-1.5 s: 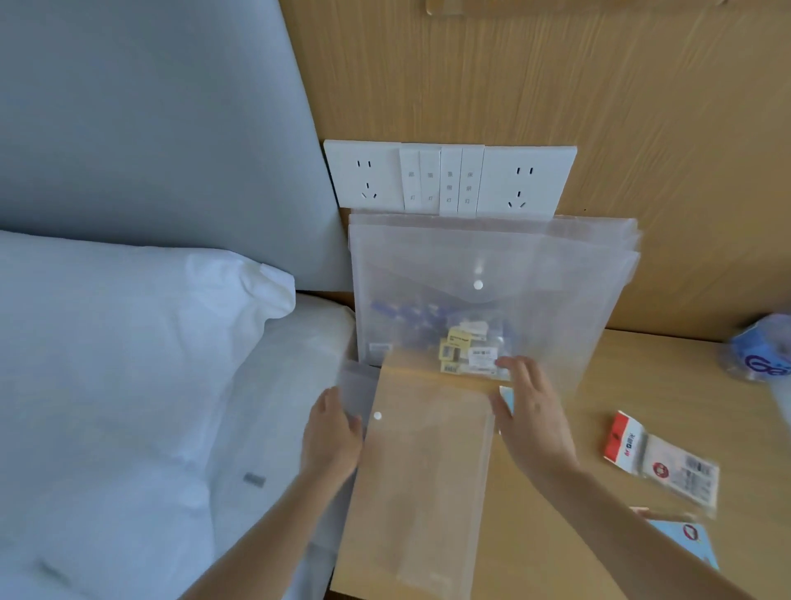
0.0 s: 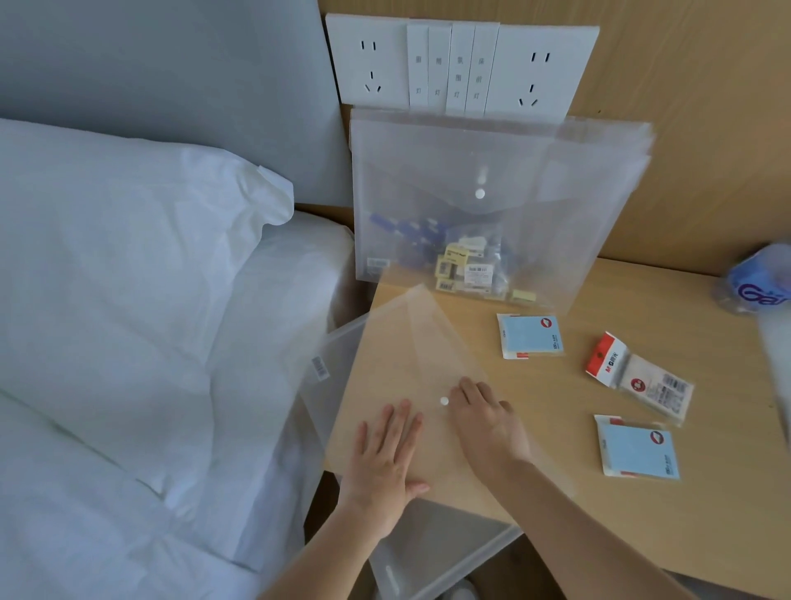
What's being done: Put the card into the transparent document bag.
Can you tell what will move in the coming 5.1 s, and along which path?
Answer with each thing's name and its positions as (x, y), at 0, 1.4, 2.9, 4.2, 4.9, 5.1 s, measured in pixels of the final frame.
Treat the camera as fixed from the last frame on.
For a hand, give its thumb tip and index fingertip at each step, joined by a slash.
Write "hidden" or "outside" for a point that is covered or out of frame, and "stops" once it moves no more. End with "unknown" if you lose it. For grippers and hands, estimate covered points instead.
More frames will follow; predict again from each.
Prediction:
transparent document bag: (426, 439) (438, 446) (460, 387) (459, 390) (487, 394) (486, 397)
light blue card pack: (638, 449) (638, 449) (627, 455) (490, 405) (519, 403) (518, 405)
pink card pack with red header: (640, 377) (640, 377) (640, 377) (640, 377) (626, 373) (625, 386)
left hand: (432, 475)/(418, 409) (468, 486)/(497, 441) (433, 412)/(466, 364) (451, 436)/(486, 376) (516, 398)/(538, 351) (515, 400)/(535, 352)
right hand: (478, 462)/(465, 424) (555, 415)/(550, 402) (611, 457)/(637, 431) (531, 408)/(518, 391) (650, 393)/(659, 363) (633, 397)/(659, 386)

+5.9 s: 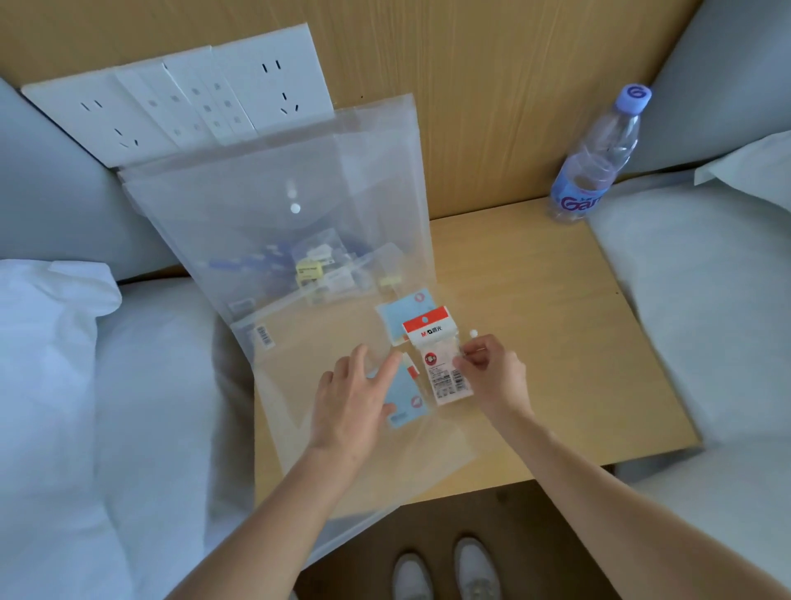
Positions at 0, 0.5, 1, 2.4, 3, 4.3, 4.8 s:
transparent document bag: (365, 402) (355, 402) (301, 432) (329, 402) (353, 396) (389, 399) (391, 397)
light blue card pack: (400, 391) (349, 438) (298, 484) hidden (289, 437) (355, 417) (345, 421)
light blue card pack: (405, 312) (405, 312) (405, 315) (396, 360) (438, 360) stops
pink card pack with red header: (440, 356) (383, 393) (316, 423) (351, 388) (336, 392) (395, 380) (393, 383)
left hand: (396, 391)/(396, 341) (370, 438)/(373, 372) (318, 473)/(310, 406) (358, 380)/(351, 330) (372, 389)/(368, 336) (415, 426)/(426, 379) (403, 417)/(424, 383)
right hand: (460, 357)/(463, 350) (411, 383)/(399, 381) (446, 315)/(433, 301) (416, 354)/(417, 349) (467, 325)/(458, 301) (428, 378)/(426, 362) (433, 382)/(432, 369)

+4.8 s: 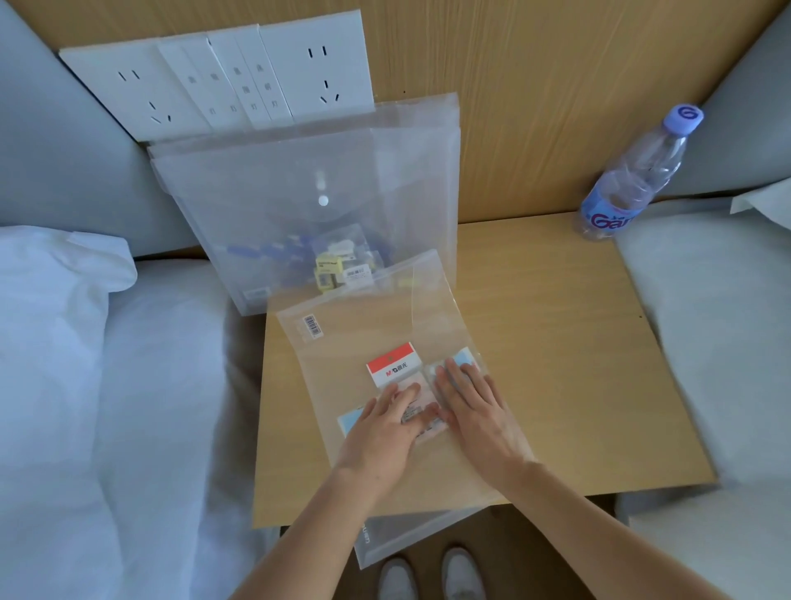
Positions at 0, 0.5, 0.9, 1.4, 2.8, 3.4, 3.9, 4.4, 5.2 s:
transparent document bag: (402, 402) (399, 401) (398, 402) (400, 402) (426, 425) (430, 397) hidden hidden hidden
light blue card pack: (353, 422) (354, 420) (354, 421) (356, 421) (456, 472) (460, 444) hidden hidden hidden
light blue card pack: (459, 366) (459, 366) (459, 366) (459, 366) (444, 363) (440, 328) hidden hidden hidden
pink card pack with red header: (405, 387) (406, 388) (408, 388) (406, 389) (429, 414) (429, 384) hidden hidden hidden
left hand: (413, 423)/(436, 391) (398, 427)/(434, 395) (400, 420)/(433, 395) (400, 430)/(432, 396) (315, 420)/(290, 386) (306, 412)/(321, 380) unknown
right hand: (447, 391)/(445, 377) (443, 404)/(448, 376) (446, 405)/(453, 377) (447, 422)/(448, 376) (547, 385)/(538, 378) (556, 342)/(550, 338) unknown

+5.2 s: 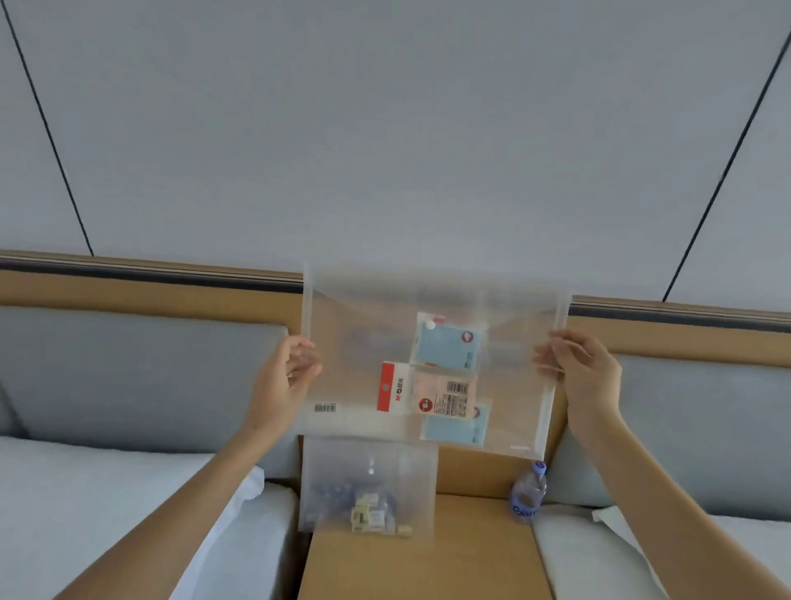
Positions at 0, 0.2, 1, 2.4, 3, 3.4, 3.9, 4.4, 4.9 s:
transparent document bag: (430, 359) (406, 421) (387, 511) (372, 497) (372, 498) (373, 498) (373, 497) (374, 502) (376, 495)
light blue card pack: (456, 426) (430, 480) (419, 548) (393, 532) (391, 535) (392, 536) (392, 537) (391, 542) (398, 537)
light blue card pack: (446, 344) (419, 410) (383, 513) (361, 501) (359, 503) (360, 503) (360, 504) (361, 505) (363, 499)
pink card pack with red header: (426, 392) (403, 454) (391, 541) (365, 526) (364, 529) (363, 530) (363, 530) (363, 533) (368, 528)
left hand: (318, 367)/(315, 348) (306, 433)/(299, 421) (310, 537)/(302, 517) (300, 499)/(302, 499) (305, 503)/(300, 493) (307, 502)/(298, 488) (290, 516)/(282, 499) (304, 510)/(304, 508) (300, 501)/(304, 506)
right hand: (557, 339)/(552, 333) (508, 405)/(504, 399) (443, 493)/(441, 487) (437, 497)/(434, 492) (433, 500)/(433, 492) (432, 508)/(434, 497) (434, 516)/(444, 505) (430, 520)/(433, 517) (437, 506)/(439, 503)

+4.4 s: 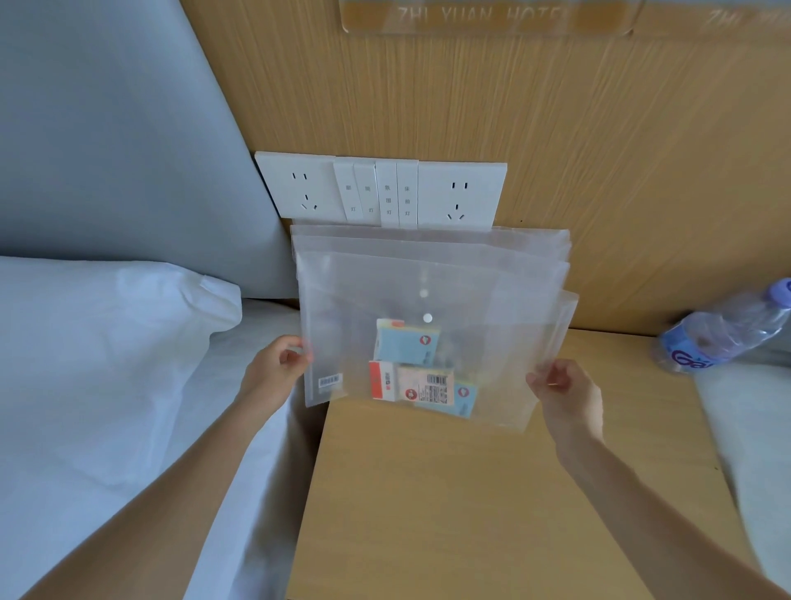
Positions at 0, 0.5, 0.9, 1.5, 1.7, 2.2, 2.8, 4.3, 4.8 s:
transparent document bag: (430, 340) (435, 334) (713, 194) hidden hidden hidden hidden hidden hidden
light blue card pack: (459, 400) (478, 404) outside hidden hidden hidden hidden hidden hidden
light blue card pack: (407, 343) (411, 339) (625, 209) hidden hidden hidden hidden hidden hidden
pink card pack with red header: (412, 384) (421, 387) (644, 358) hidden hidden hidden hidden hidden hidden
left hand: (311, 351)/(311, 347) (295, 343)/(300, 352) (281, 169)/(293, 175) unknown
right hand: (533, 372)/(538, 369) (560, 360)/(569, 357) outside unknown

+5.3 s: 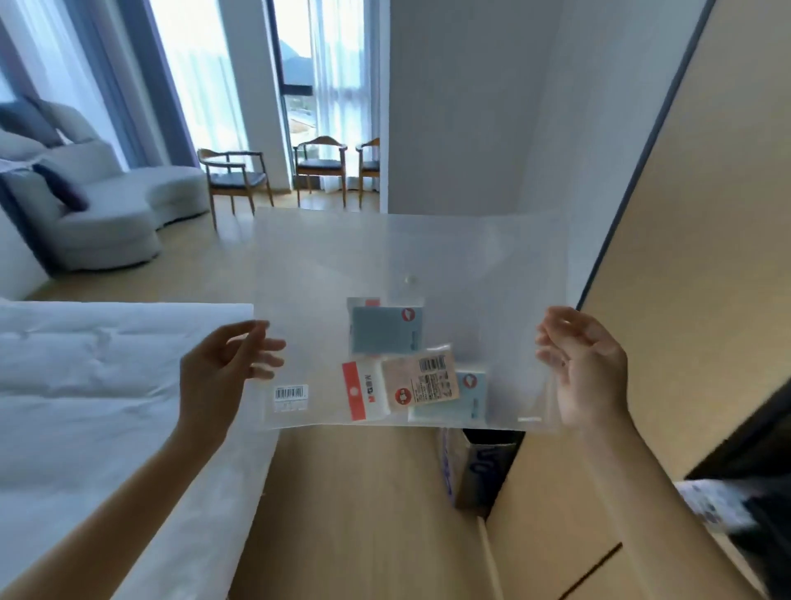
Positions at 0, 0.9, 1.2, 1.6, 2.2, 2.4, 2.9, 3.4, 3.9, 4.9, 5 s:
transparent document bag: (408, 322) (289, 230) (302, 199) (288, 186) (287, 163) (301, 158) (310, 145) (320, 135) (352, 131) (388, 140) (390, 143)
light blue card pack: (460, 398) (316, 256) (327, 223) (309, 205) (301, 178) (312, 172) (319, 155) (324, 145) (355, 140) (380, 147) (382, 150)
light blue card pack: (386, 327) (277, 233) (292, 203) (279, 189) (281, 165) (295, 160) (305, 145) (316, 136) (349, 131) (387, 140) (389, 143)
pink card pack with red header: (399, 384) (286, 256) (301, 222) (288, 204) (285, 177) (298, 170) (308, 154) (316, 143) (348, 138) (381, 144) (383, 147)
left hand: (262, 330)/(270, 324) (214, 245)/(217, 242) (237, 212)/(239, 212) (232, 196)/(232, 197) (245, 166)/(247, 166) (262, 160)/(264, 159) (279, 143)/(281, 143) (295, 133)/(297, 133) (331, 127)/(332, 127) (383, 134)/(385, 136) (386, 137)/(387, 139)
right hand: (542, 321)/(551, 311) (347, 216)/(352, 214) (354, 191)/(355, 186) (330, 179)/(331, 175) (323, 161)/(324, 159) (333, 158)/(334, 155) (337, 146)/(338, 144) (344, 138)/(344, 136) (373, 135)/(373, 133) (394, 144)/(394, 142) (397, 146)/(397, 145)

